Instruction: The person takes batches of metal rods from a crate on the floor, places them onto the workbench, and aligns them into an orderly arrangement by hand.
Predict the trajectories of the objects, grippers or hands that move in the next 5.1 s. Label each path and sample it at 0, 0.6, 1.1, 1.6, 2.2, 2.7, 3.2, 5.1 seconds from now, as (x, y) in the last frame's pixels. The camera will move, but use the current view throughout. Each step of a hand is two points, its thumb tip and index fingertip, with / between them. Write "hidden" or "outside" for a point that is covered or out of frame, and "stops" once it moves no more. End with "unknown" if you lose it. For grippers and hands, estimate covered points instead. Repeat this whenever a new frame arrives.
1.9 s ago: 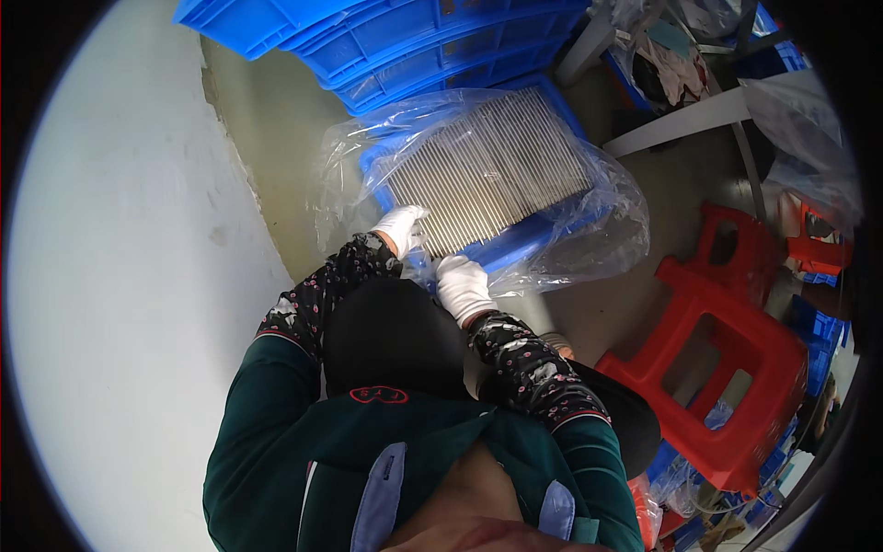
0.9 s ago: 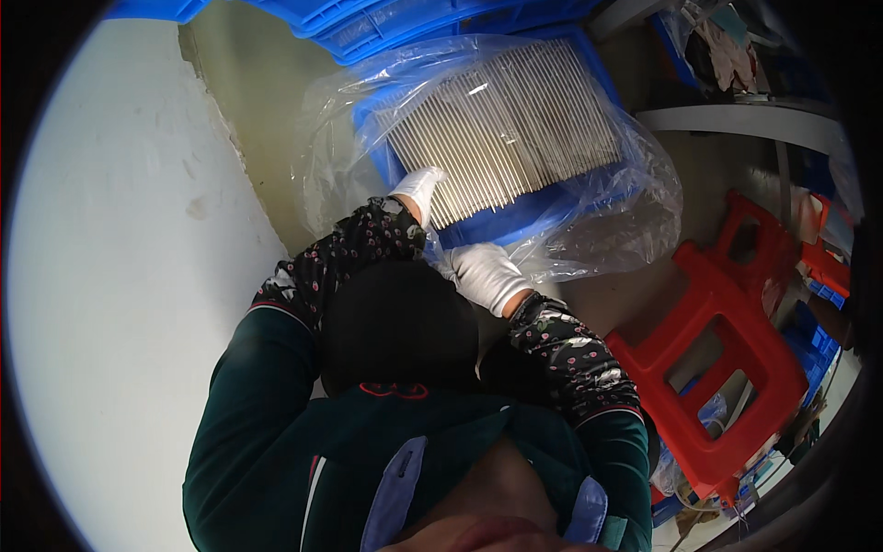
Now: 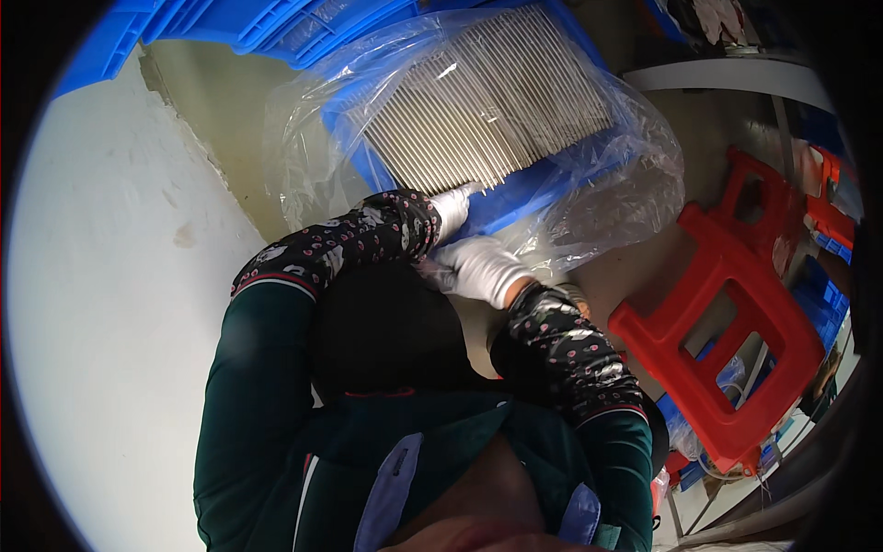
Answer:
bundle of metal rods: (424, 144) (426, 134) (410, 151) (409, 153) (404, 150) (404, 151) (409, 157) (410, 167)
clear plastic liner bag: (477, 146) (494, 140) stops
left hand: (444, 226)/(445, 209) (440, 224)/(448, 206) (415, 236)/(420, 232) (454, 182)/(447, 165) (450, 181)/(446, 164) (441, 188)/(439, 170) (438, 193)/(427, 175) (407, 143)/(418, 139)
right hand: (450, 267)/(450, 265) (476, 180)/(470, 179) (448, 203)/(446, 193) (447, 198)/(443, 195) (456, 193)/(452, 192) (447, 190)/(439, 194) (451, 187)/(440, 191) (416, 179)/(413, 173)

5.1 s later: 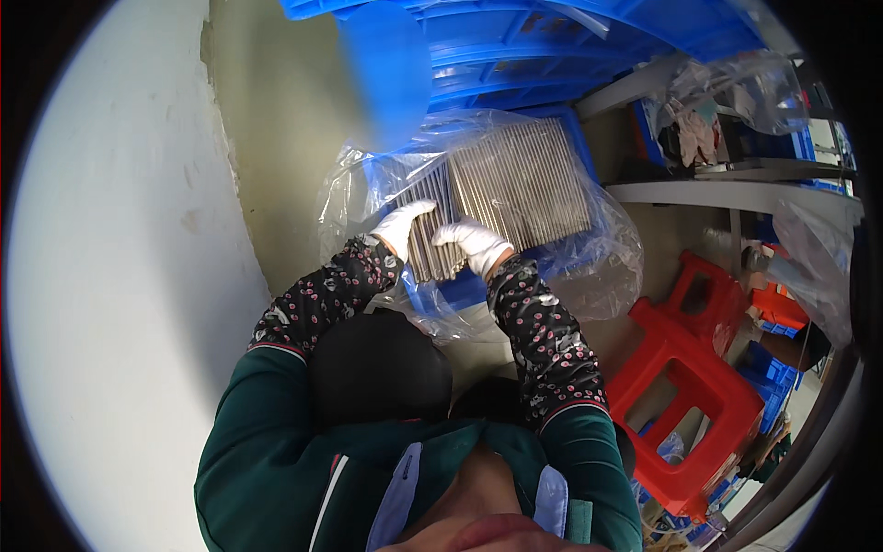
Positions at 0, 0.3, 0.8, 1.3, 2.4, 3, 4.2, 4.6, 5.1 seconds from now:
bundle of metal rods: (432, 225) (483, 222) (737, 332) hidden hidden hidden outside outside outside
left hand: (434, 204)/(441, 203) (485, 220)/(491, 221) (723, 375)/(733, 321) unknown
right hand: (440, 235)/(435, 230) (486, 271)/(483, 234) (701, 478)/(720, 339) unknown

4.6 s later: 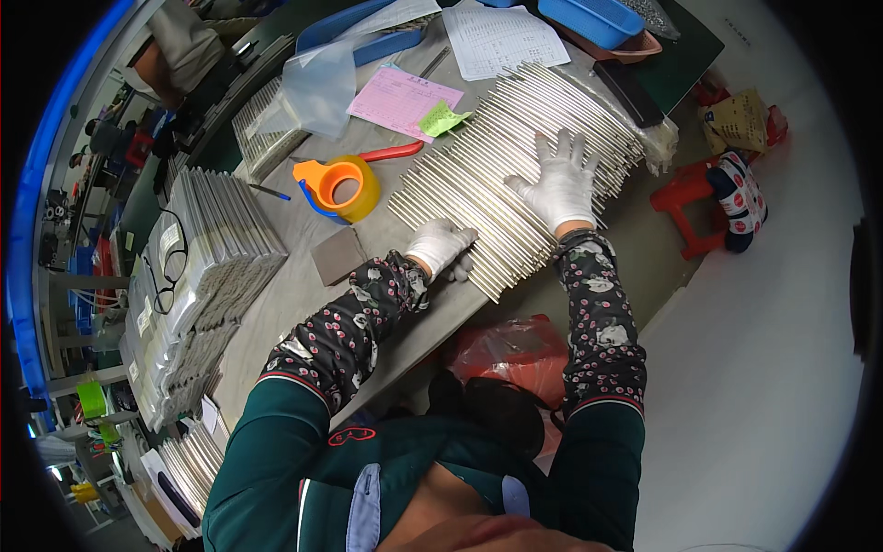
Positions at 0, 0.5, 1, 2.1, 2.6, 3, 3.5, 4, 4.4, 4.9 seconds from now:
bundle of metal rods: (499, 190) (497, 194) (484, 204) hidden hidden hidden hidden hidden hidden hidden
wide pile of metal rods: (519, 174) (512, 176) (509, 180) (531, 187) stops
left hand: (476, 234)/(468, 246) (455, 272)/(450, 237) (459, 311)/(453, 259) outside/(371, 551) (367, 518)/(368, 515) (380, 477)/(379, 474) (374, 479)/(381, 476) (378, 470)/(381, 468) (386, 465)/(386, 463) (379, 470)/(381, 467)
right hand: (522, 171)/(549, 136) (564, 170)/(604, 158) (585, 224)/(591, 221) (380, 498)/(381, 490) (377, 485)/(376, 478) (395, 479)/(390, 479) (391, 481)/(391, 478) (391, 482)/(392, 481) (375, 460)/(370, 458) (388, 463)/(381, 454)

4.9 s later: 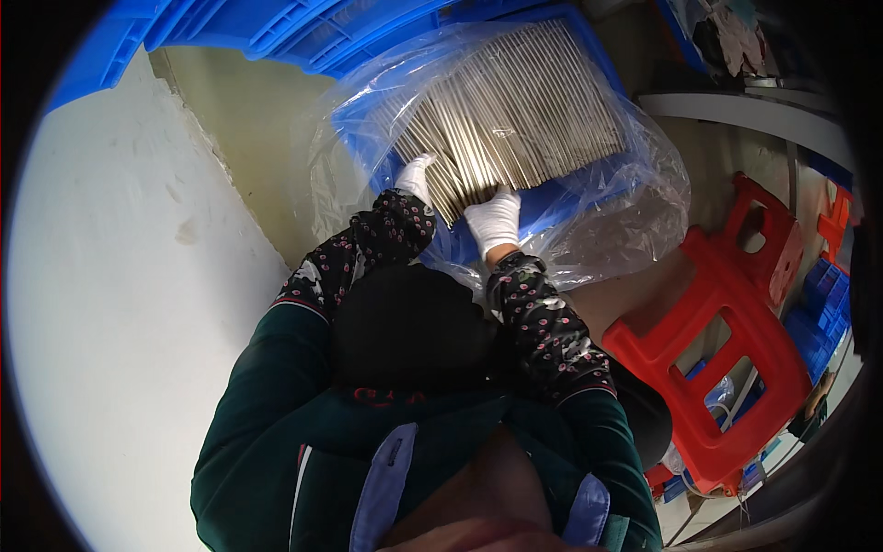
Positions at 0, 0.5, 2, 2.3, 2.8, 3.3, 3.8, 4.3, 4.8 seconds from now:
bundle of metal rods: (444, 163) (447, 164) (441, 168) (451, 163) (463, 173) (736, 360) hidden hidden hidden
left hand: (434, 153)/(434, 151) (431, 158)/(439, 151) (412, 145)/(435, 139) (429, 123)/(443, 129) (464, 159)/(473, 158) (683, 323)/(698, 287) unknown
right hand: (476, 208)/(500, 186) (487, 192)/(486, 188) (443, 182)/(468, 168) (441, 140)/(433, 158) (468, 214)/(485, 179) (643, 429)/(675, 311) unknown

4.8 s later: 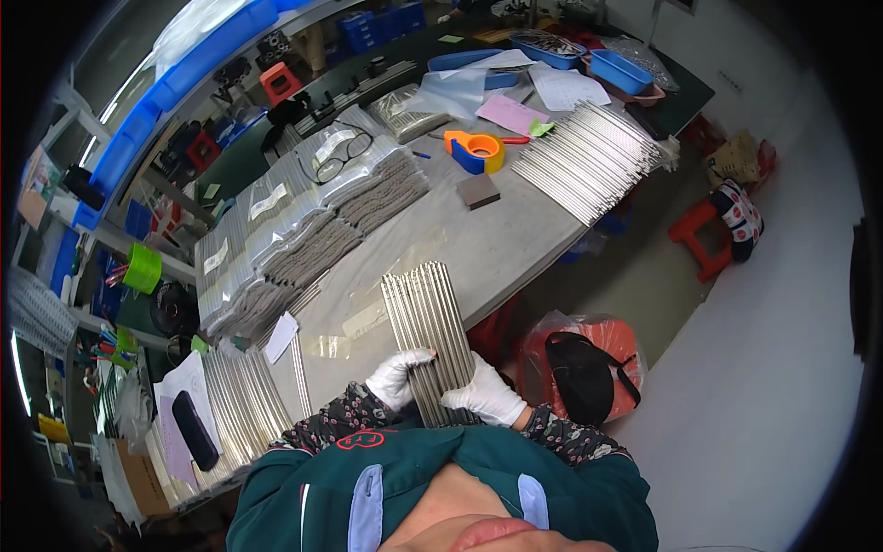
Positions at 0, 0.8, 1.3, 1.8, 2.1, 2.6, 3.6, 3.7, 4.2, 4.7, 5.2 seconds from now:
bundle of metal rods: (432, 341) (574, 183) (590, 160) (589, 146) (591, 141) (585, 148) (590, 156) (591, 156) hidden hidden hidden
wide pile of metal rods: (586, 160) (586, 160) (586, 160) (586, 160) (586, 160) (571, 167) (577, 175) stops
left hand: (429, 355)/(437, 349) (572, 185)/(577, 186) (590, 163)/(589, 165) (583, 164)/(584, 165) (588, 146)/(589, 152) (575, 178)/(568, 151) (587, 181)/(582, 155) (587, 174)/(584, 149) (562, 101)/(553, 107) (574, 99)/(557, 101) (580, 103)/(573, 105)
right hand: (441, 395)/(446, 358) (585, 207)/(577, 187) (614, 170)/(613, 157) (618, 139)/(619, 133) (624, 130)/(621, 125) (628, 136)/(623, 127) (617, 134)/(626, 131) (620, 138)/(628, 136) (649, 158)/(650, 168) (654, 154)/(652, 163) (649, 150)/(646, 155)

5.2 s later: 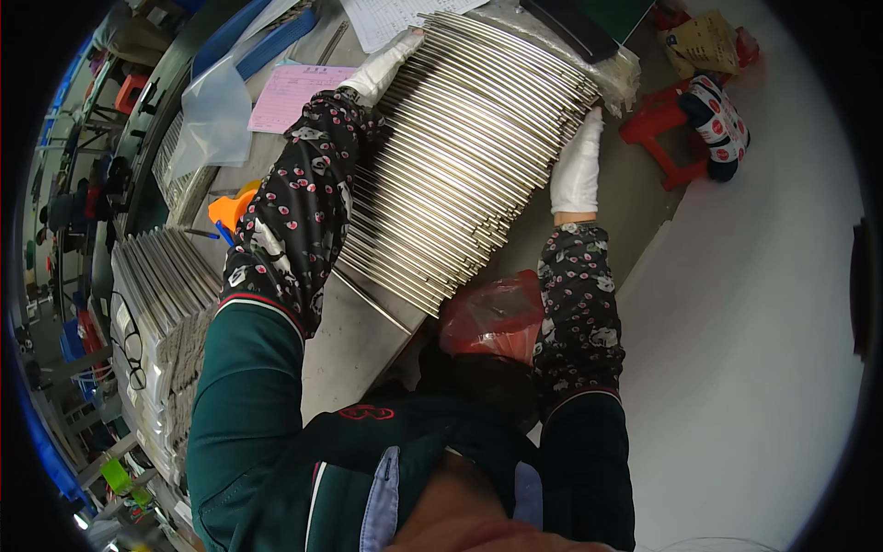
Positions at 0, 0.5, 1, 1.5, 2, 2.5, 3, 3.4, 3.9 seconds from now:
wide pile of metal rods: (464, 157) (440, 167) (445, 169) (448, 169) (455, 164) (440, 178) (432, 186) stops
left hand: (414, 36)/(414, 31) (309, 89)/(339, 92) (288, 130)/(321, 128) (295, 165)/(314, 163) (325, 205)/(318, 185) (319, 280)/(289, 243) (347, 531)/(339, 525) (375, 548)/(373, 542) (406, 527)/(407, 524)
right hand: (594, 121)/(589, 110) (568, 194)/(566, 178) (539, 239)/(535, 213) (492, 279)/(477, 258) (481, 287)/(467, 259) (460, 314)/(454, 286) (421, 421)/(423, 411) (404, 479)/(405, 465) (395, 471)/(396, 461)

